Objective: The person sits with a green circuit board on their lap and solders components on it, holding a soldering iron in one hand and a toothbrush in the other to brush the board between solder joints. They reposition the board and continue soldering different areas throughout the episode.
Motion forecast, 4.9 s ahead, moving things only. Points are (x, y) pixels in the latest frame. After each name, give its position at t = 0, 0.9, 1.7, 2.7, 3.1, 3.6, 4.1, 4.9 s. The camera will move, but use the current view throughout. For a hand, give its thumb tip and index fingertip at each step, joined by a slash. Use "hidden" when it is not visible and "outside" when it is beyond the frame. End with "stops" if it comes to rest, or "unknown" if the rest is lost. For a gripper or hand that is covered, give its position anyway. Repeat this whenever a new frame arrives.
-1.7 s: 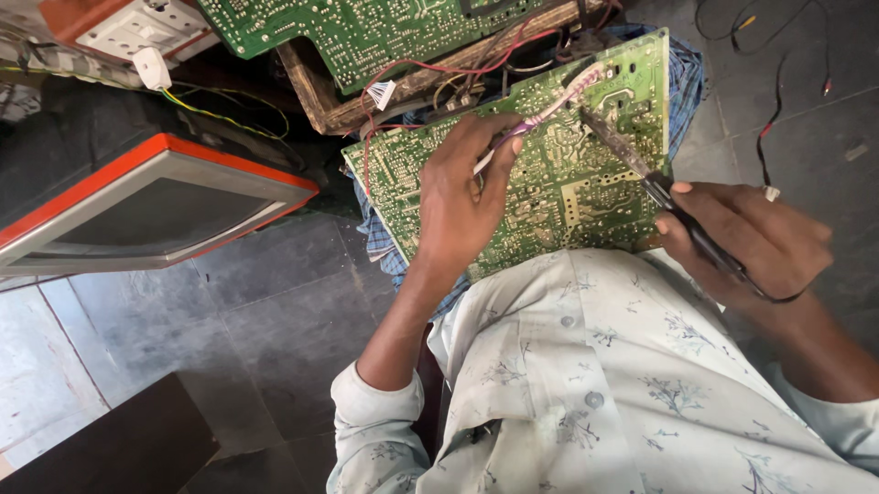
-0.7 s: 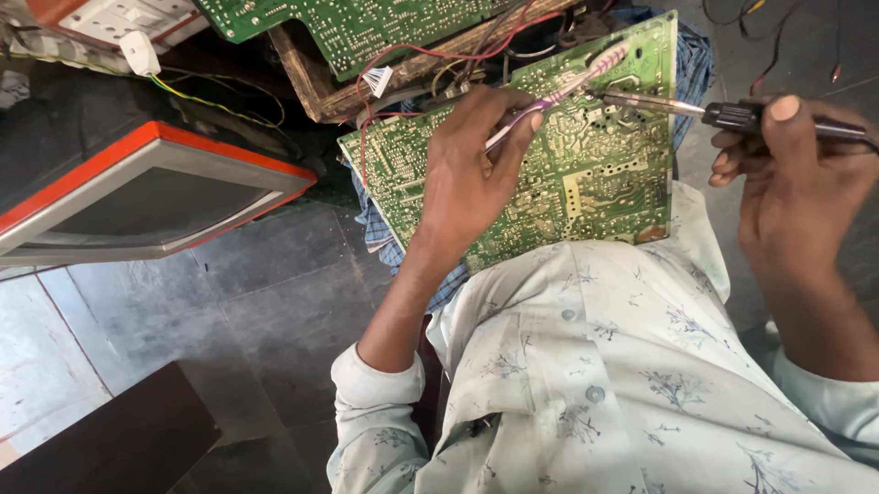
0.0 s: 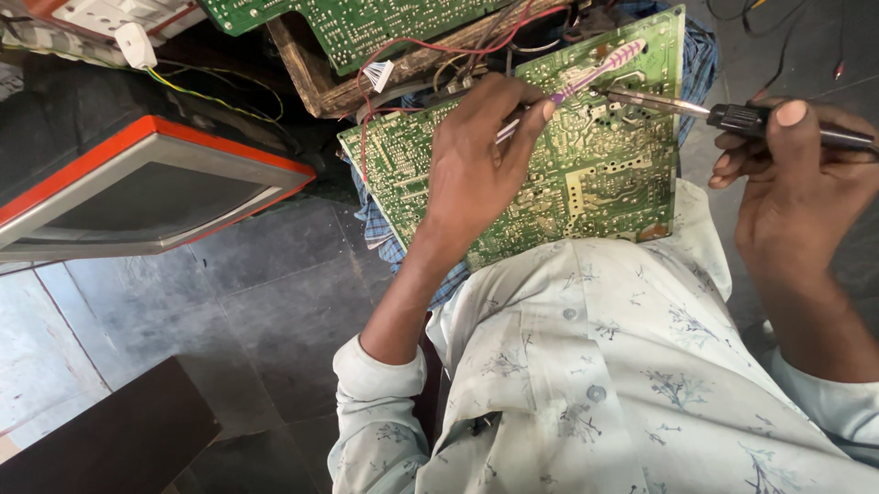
black-handled soldering iron: (733, 118) (807, 111) (675, 171) (678, 169) (665, 177) (736, 181) (680, 171) (790, 149)
pink and purple toothbrush: (566, 93) (500, 139) (545, 111) (475, 133) (542, 105) (531, 134) (473, 134) (572, 115)
left hand: (548, 106)/(538, 103) (487, 146)/(472, 150) (531, 114)/(510, 119) (465, 138)/(449, 145) (527, 112)/(509, 116) (516, 141)/(504, 144) (467, 142)/(452, 149) (550, 124)/(536, 114)
right hand: (789, 116)/(764, 138) (863, 142)/(823, 140) (681, 192)/(702, 170) (687, 188)/(710, 166) (666, 203)/(689, 178) (745, 219)/(765, 190) (689, 190)/(708, 169) (783, 194)/(793, 171)

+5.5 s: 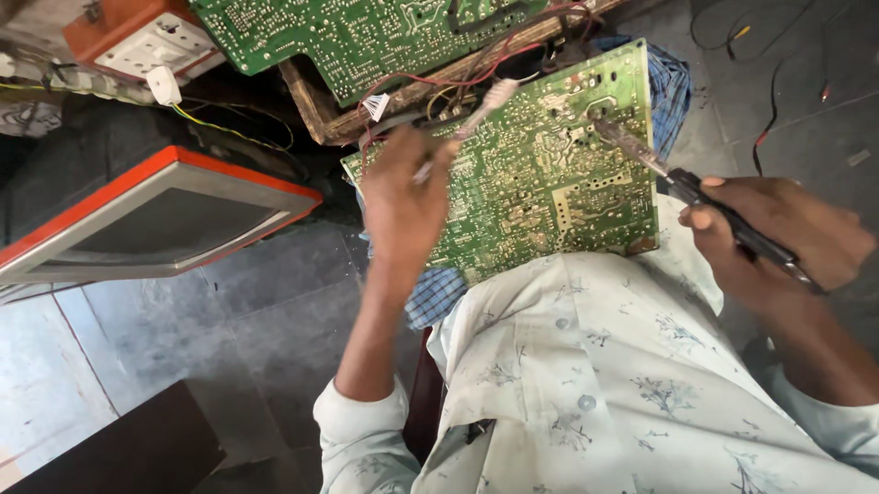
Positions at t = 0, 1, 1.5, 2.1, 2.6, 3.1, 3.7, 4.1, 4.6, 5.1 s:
black-handled soldering iron: (685, 187) (718, 169) (690, 174) (675, 168) (654, 169) (687, 162) (732, 154) (702, 159) stops
pink and purple toothbrush: (461, 133) (441, 161) (450, 158) (450, 157) (452, 157) (449, 158) (451, 159) (457, 159) stops
left hand: (456, 145)/(446, 150) (433, 168)/(420, 174) (442, 167)/(429, 175) (442, 163)/(430, 173) (443, 161)/(430, 172) (441, 163)/(428, 173) (445, 167)/(434, 173) stops
right hand: (695, 206)/(716, 182) (766, 169)/(752, 174) (729, 170)/(715, 172) (717, 160)/(702, 163) (687, 164)/(674, 162) (733, 156)/(716, 163) (784, 151)/(765, 166) (754, 155)/(737, 164) (746, 154)/(727, 166) (742, 155)/(723, 161)

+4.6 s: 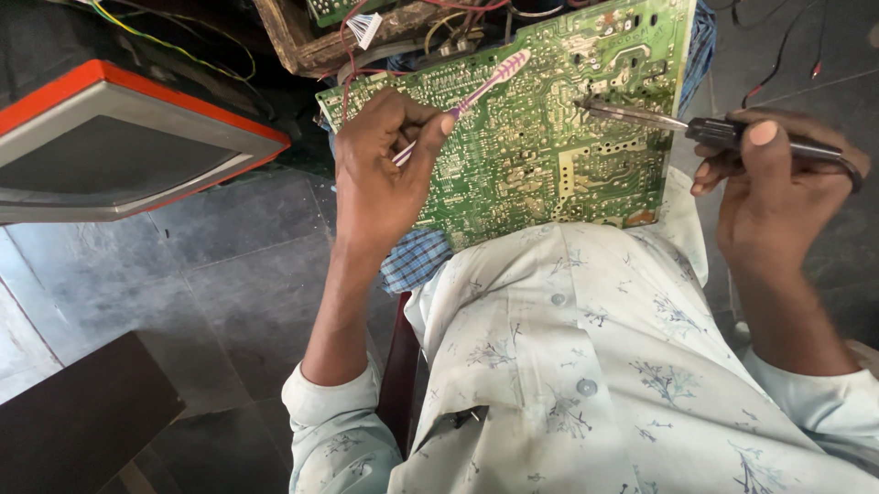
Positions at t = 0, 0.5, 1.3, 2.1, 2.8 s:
black-handled soldering iron: (710, 132) (713, 129) (709, 132) (737, 131) (787, 111)
right hand: (765, 129)/(739, 141) (763, 130)/(738, 134) (758, 132)/(738, 137) (797, 132)/(774, 144) (856, 118)/(816, 134)

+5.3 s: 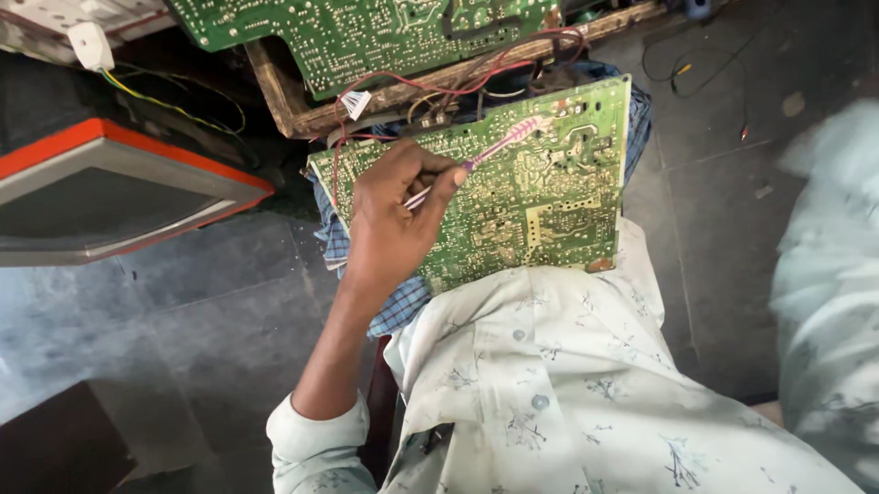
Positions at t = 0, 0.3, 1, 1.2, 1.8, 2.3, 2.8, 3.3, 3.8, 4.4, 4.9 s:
pink and purple toothbrush: (471, 165) (487, 157) (495, 154) (497, 155) (502, 152) (501, 155) (502, 155) (500, 154) (500, 153) (500, 156) (480, 159)
left hand: (461, 171)/(449, 170) (477, 167)/(463, 165) (485, 168)/(476, 160) (486, 170)/(477, 161) (489, 169)/(478, 161) (491, 169)/(480, 163) (491, 168)/(480, 163) (489, 169)/(479, 163) (489, 169)/(479, 161) (489, 169)/(477, 166) (472, 173)/(460, 168)

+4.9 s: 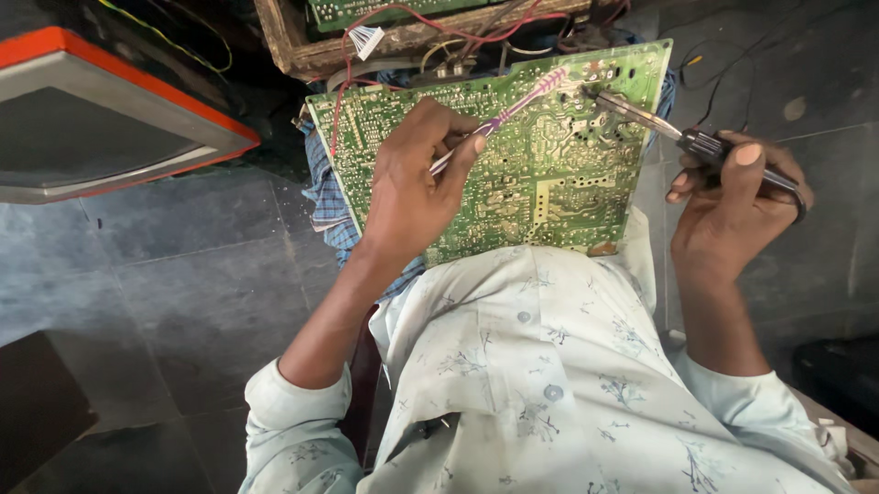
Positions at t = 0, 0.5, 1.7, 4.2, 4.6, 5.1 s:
black-handled soldering iron: (698, 144) (674, 169) (830, 121) hidden (708, 164) (664, 174)
pink and purple toothbrush: (493, 123) (491, 123) (592, 129) (318, 106) (339, 112) (424, 119)
left hand: (483, 138)/(471, 131) (474, 139)/(471, 125) (553, 144)/(558, 125) (308, 95)/(334, 158) (346, 115)/(351, 167) (419, 136)/(433, 123)
right hand: (750, 148)/(724, 151) (705, 184)/(707, 166) (848, 138)/(804, 148) unknown

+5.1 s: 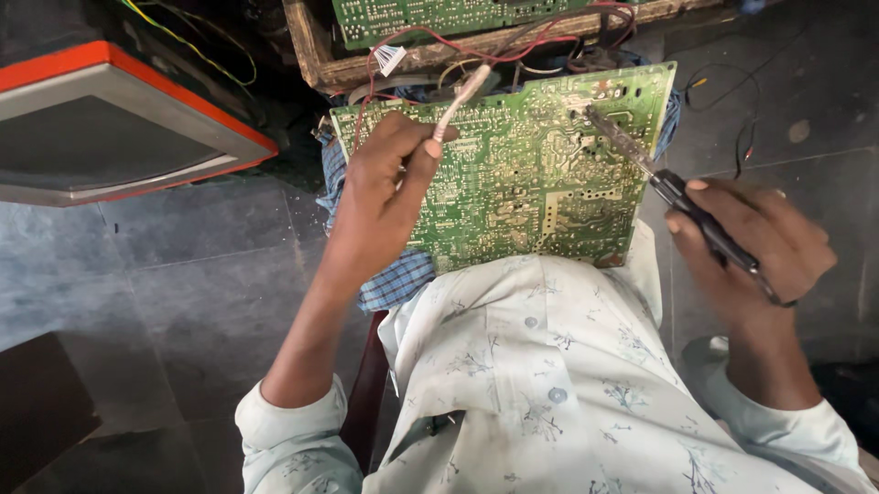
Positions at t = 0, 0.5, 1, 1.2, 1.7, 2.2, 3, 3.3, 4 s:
black-handled soldering iron: (669, 188) (658, 189) (660, 190) (789, 178) (699, 192) (666, 190) (661, 184) (761, 173) (672, 185)
pink and purple toothbrush: (439, 130) (503, 136) (503, 134) (584, 137) (461, 93) (481, 122) (494, 138) (567, 122) (435, 106)
left hand: (435, 146)/(448, 134) (483, 150)/(481, 138) (485, 145)/(480, 139) (549, 140)/(558, 116) (453, 116)/(446, 113) (461, 131)/(451, 134) (476, 144)/(464, 145) (534, 129)/(523, 127) (415, 116)/(402, 125)
right hand: (669, 207)/(703, 184) (648, 206)/(685, 186) (671, 219)/(703, 199) (767, 216)/(772, 197) (711, 204)/(731, 197) (665, 208)/(695, 187) (654, 211)/(684, 178) (747, 209)/(765, 187) (675, 204)/(701, 182)

